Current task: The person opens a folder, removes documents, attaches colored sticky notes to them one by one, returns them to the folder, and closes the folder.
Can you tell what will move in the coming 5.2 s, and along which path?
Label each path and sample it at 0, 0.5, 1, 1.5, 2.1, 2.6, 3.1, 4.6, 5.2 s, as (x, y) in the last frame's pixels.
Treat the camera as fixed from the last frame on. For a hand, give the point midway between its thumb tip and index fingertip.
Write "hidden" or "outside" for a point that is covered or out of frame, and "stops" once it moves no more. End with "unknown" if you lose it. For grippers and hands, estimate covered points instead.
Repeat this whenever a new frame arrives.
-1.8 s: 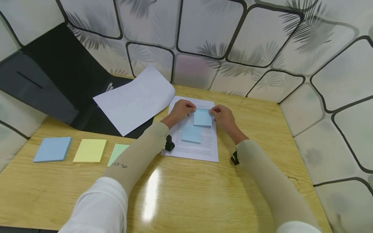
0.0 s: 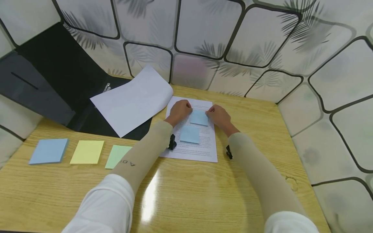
left hand: (191, 109) (183, 103) (101, 83) (99, 99) (123, 86) (196, 127) (214, 150) (168, 107) (162, 103)
right hand: (208, 113) (210, 112) (211, 122) (211, 129) unknown

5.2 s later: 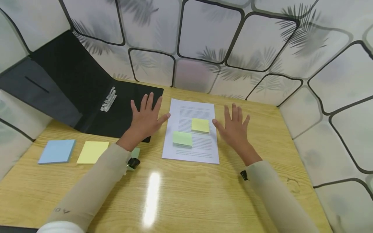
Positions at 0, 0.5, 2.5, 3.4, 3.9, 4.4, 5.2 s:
stapled white printed documents: (191, 131) (191, 131) (190, 128) (207, 130) (226, 136) (244, 140) (246, 143)
black folder with metal clip: (87, 94) (87, 94) hidden (106, 99) (132, 108) (157, 116) (158, 117)
left hand: (165, 106) (126, 93) unknown
right hand: (220, 113) (201, 109) (157, 118) (191, 126) (209, 132) (225, 135) (223, 166)

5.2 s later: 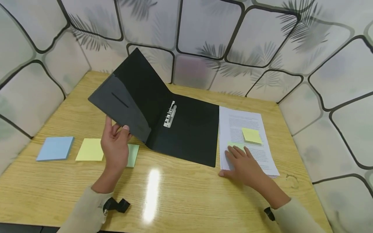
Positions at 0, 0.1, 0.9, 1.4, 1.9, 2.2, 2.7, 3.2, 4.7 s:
stapled white printed documents: (245, 140) (247, 142) (247, 145) (246, 146) (247, 147) (245, 147) (219, 134) (222, 136) (199, 134)
left hand: (120, 117) (120, 117) (123, 118) (123, 119) (123, 119) (124, 119) (126, 121) (130, 128) (124, 136)
right hand: (222, 162) (223, 166) (223, 147) (220, 127) (222, 124) (223, 121) (203, 112) (207, 132) (183, 130)

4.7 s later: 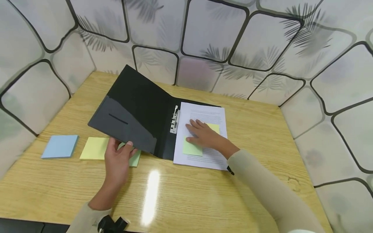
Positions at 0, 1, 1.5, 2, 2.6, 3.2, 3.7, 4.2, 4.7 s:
left hand: (129, 136) (128, 135) (127, 134) (127, 135) (127, 135) (123, 118) (170, 107) (175, 106) (176, 106)
right hand: (186, 131) (222, 125) (223, 121) (222, 121) (222, 121) (218, 119) (212, 120) stops

